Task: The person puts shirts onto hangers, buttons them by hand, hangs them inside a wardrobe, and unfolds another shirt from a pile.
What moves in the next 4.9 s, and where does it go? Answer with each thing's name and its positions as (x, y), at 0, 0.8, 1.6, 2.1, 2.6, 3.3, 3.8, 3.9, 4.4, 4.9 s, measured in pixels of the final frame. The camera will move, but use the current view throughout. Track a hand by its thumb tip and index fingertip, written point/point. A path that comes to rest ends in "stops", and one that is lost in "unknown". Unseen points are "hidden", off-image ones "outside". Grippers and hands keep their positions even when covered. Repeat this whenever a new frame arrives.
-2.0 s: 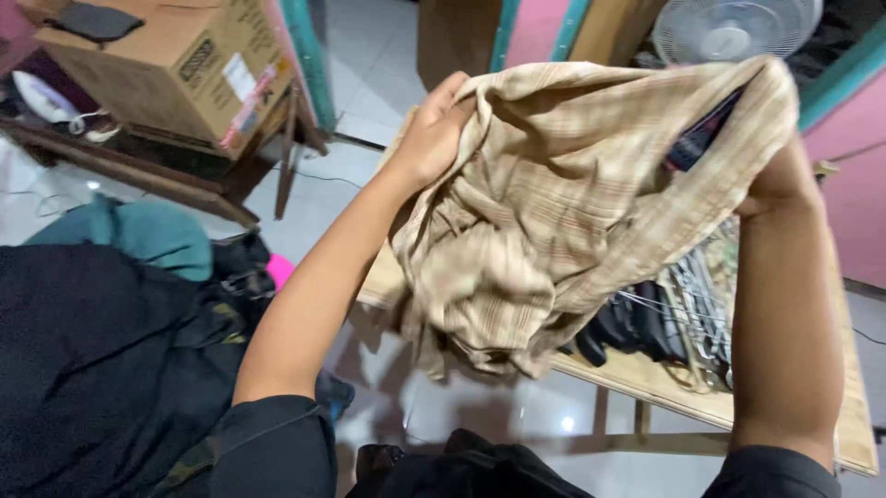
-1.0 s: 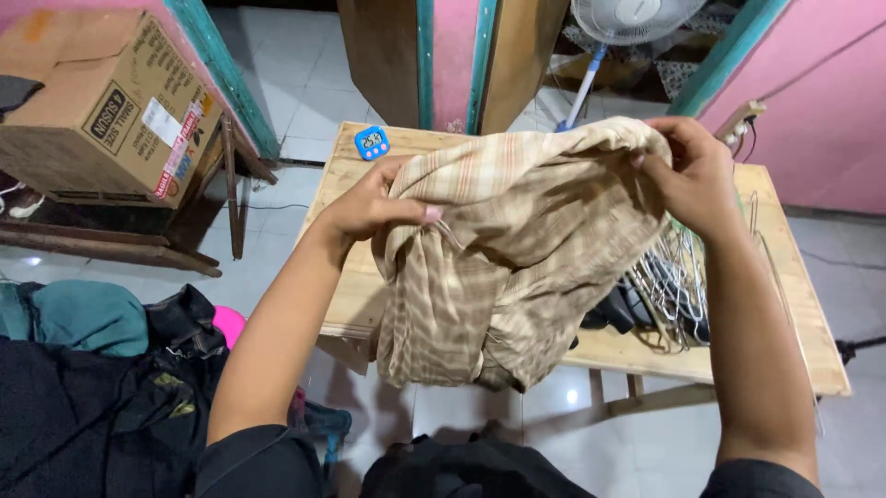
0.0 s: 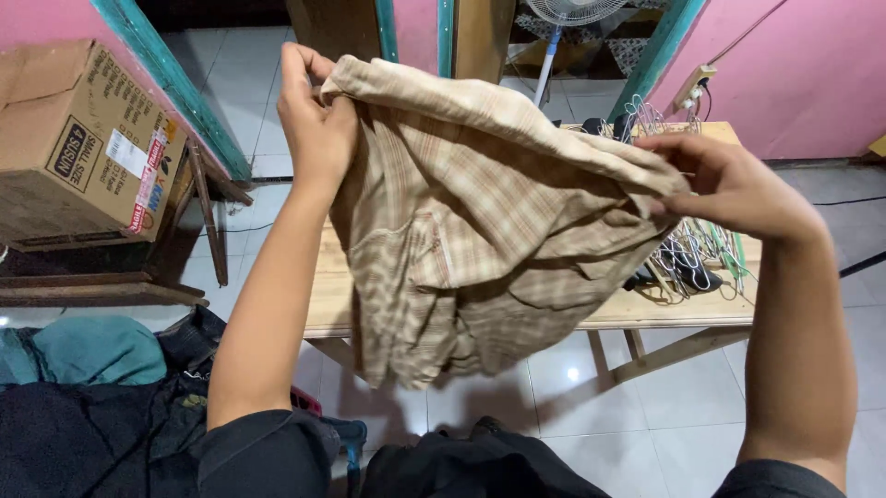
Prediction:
beige plaid shirt: (485, 221) (502, 151) (523, 170) (483, 186) (482, 228) (532, 156) (542, 97) (533, 129) (497, 225) (484, 227)
left hand: (335, 98)/(328, 80) (325, 107)/(292, 61) (324, 114)/(313, 61) (369, 130)/(362, 67) (354, 148)/(339, 89) (329, 54)/(352, 47) outside (345, 52)/(352, 43) (372, 229)/(361, 223) (370, 260)/(370, 258)
right hand: (654, 204)/(640, 149) (727, 80)/(728, 45) (646, 132)/(647, 105) (625, 134)/(626, 107) (649, 143)/(625, 116) (757, 39)/(744, 40) unknown

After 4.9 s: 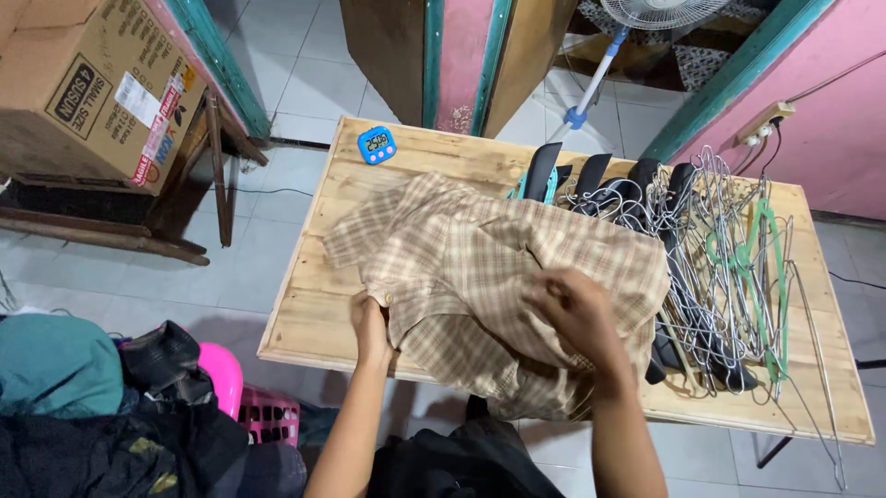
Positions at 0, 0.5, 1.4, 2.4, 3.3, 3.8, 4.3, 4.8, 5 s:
beige plaid shirt: (505, 290) (521, 287) (515, 295) (512, 298) (511, 296) (513, 312) (502, 319) (495, 316) (483, 299)
left hand: (374, 294)/(375, 289) (411, 309)/(413, 299) (401, 316)/(401, 310) (391, 232)/(382, 221) (431, 309)/(384, 278) (446, 341)/(420, 297) (412, 326)/(354, 269) (429, 283)/(362, 196) (411, 232)/(369, 159)
right hand: (528, 301)/(530, 277) (448, 342)/(433, 326) (439, 262)/(442, 244) (527, 235)/(526, 231) (446, 350)/(453, 298) (489, 296)/(497, 276) (450, 334)/(452, 299) (472, 306)/(461, 280) (520, 250)/(499, 221)

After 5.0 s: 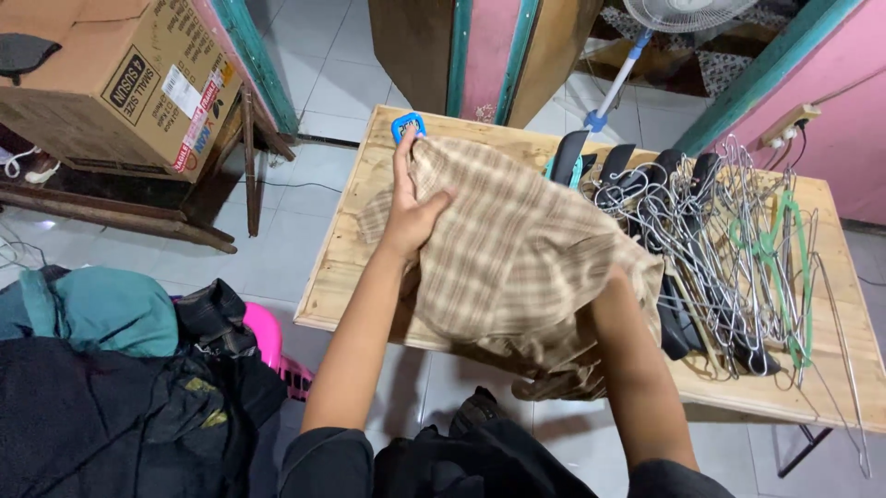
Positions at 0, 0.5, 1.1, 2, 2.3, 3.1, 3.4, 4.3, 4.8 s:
beige plaid shirt: (515, 260) (504, 240) (495, 268) (459, 274) (470, 268) (460, 225) (479, 226) (499, 186) (508, 188)
left hand: (451, 196)/(414, 128) (365, 169)/(345, 130) (348, 233)/(320, 211) (341, 230)/(325, 214) (456, 293)/(451, 250) (441, 82)/(474, 82) (435, 129)/(445, 139) (450, 77)/(458, 41) (412, 154)/(422, 111)
right hand: (551, 213)/(529, 190) (710, 148)/(713, 126) (747, 161)/(753, 165) (535, 290)/(531, 270) (548, 210)/(555, 196) (519, 196)/(518, 156) (584, 126)/(575, 124) (574, 97)/(584, 66) (664, 32)/(658, 14)

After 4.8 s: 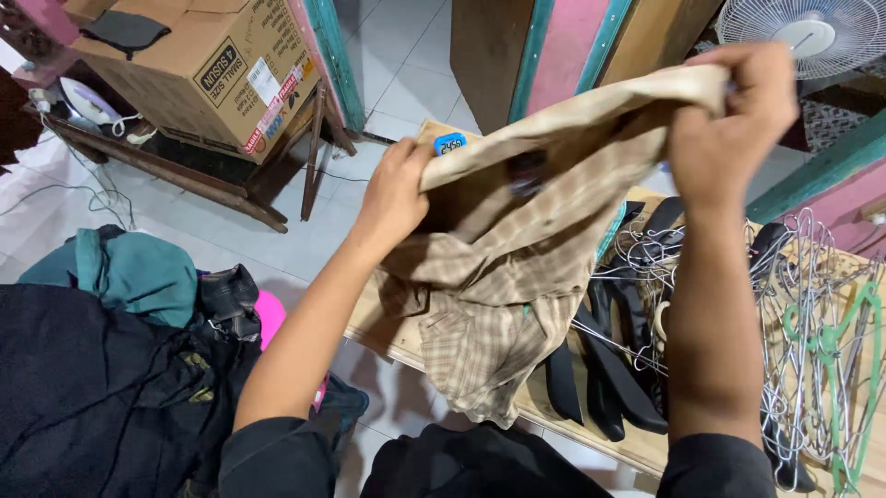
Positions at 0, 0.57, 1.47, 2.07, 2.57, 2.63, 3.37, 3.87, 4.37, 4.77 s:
beige plaid shirt: (505, 242) (470, 241) (421, 292) (429, 300) (436, 331) (431, 333) (461, 331) (480, 353) (458, 438) outside
left hand: (417, 189)/(433, 148) (358, 105)/(374, 87) (309, 200)/(321, 192) (345, 203)/(347, 175) (399, 255)/(410, 216) (401, 258)/(411, 219) (434, 307)/(443, 273) (462, 373)/(465, 313) (304, 319)/(298, 300) outside
right hand: (704, 104)/(697, 85) (592, 163)/(578, 130) (542, 256)/(544, 246) (538, 259)/(550, 218) (515, 258)/(525, 236) (477, 288)/(492, 249) (562, 277)/(566, 269) (585, 448)/(587, 410) outside outside

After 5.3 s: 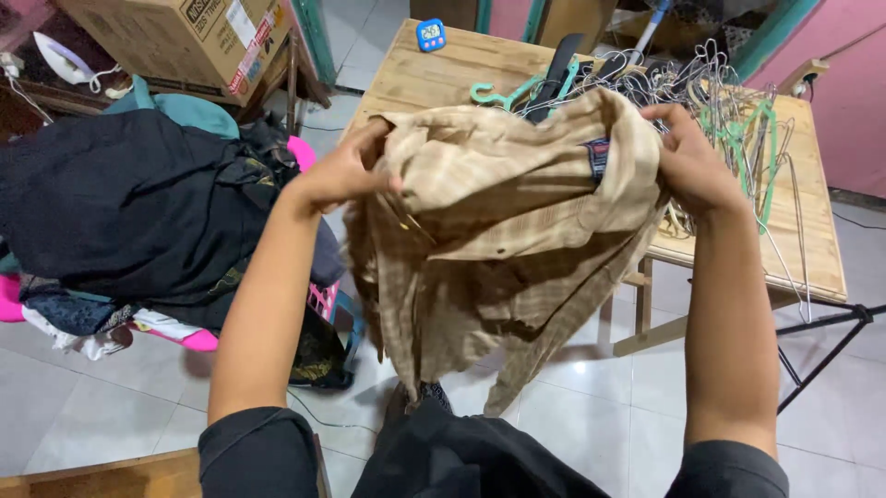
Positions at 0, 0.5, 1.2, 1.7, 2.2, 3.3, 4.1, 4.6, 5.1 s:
beige plaid shirt: (498, 228) (552, 208) (614, 228) (622, 221) (563, 206) (495, 211) (479, 198) (525, 184) (511, 206)
left hand: (404, 176)/(411, 119) (451, 177)/(472, 137) (504, 195)/(516, 175) (509, 208)/(523, 173) (475, 181)/(482, 148) (401, 115)/(387, 107) (380, 116)/(369, 111) (360, 117)/(352, 84) (376, 94)/(378, 77)
right hand: (630, 149)/(637, 117) (708, 169)/(710, 149) (770, 178)/(798, 127) (803, 140)/(801, 126) (745, 153)/(734, 157) (691, 137)/(681, 133) (616, 187)/(616, 180) (729, 146)/(741, 130) (647, 152)/(639, 153)

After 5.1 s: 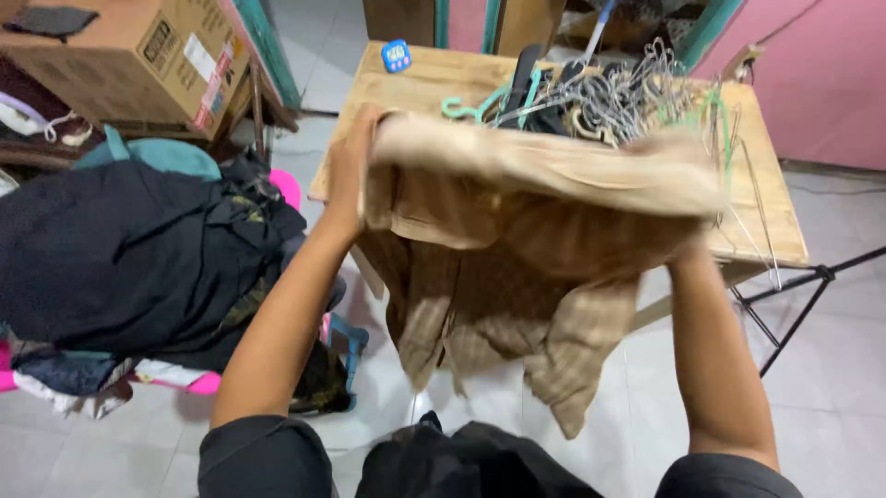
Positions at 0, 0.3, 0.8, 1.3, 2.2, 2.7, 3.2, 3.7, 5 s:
beige plaid shirt: (519, 235) (529, 202) (559, 245) (570, 244) (561, 252) (476, 276) (506, 260) (464, 264) (516, 19)
left hand: (386, 145)/(386, 130) (369, 149)/(377, 139) (375, 202)/(384, 171) (382, 148)/(391, 124) (386, 170)/(399, 128) (383, 210)/(395, 191) (350, 194)/(363, 168) (335, 204)/(347, 184) outside
right hand: (636, 174)/(629, 175) (733, 162)/(725, 158) (743, 187)/(735, 177) (634, 220)/(631, 206) (726, 169)/(715, 152) (605, 260)/(590, 236) (646, 221)/(641, 210) (632, 256)/(626, 248) outside

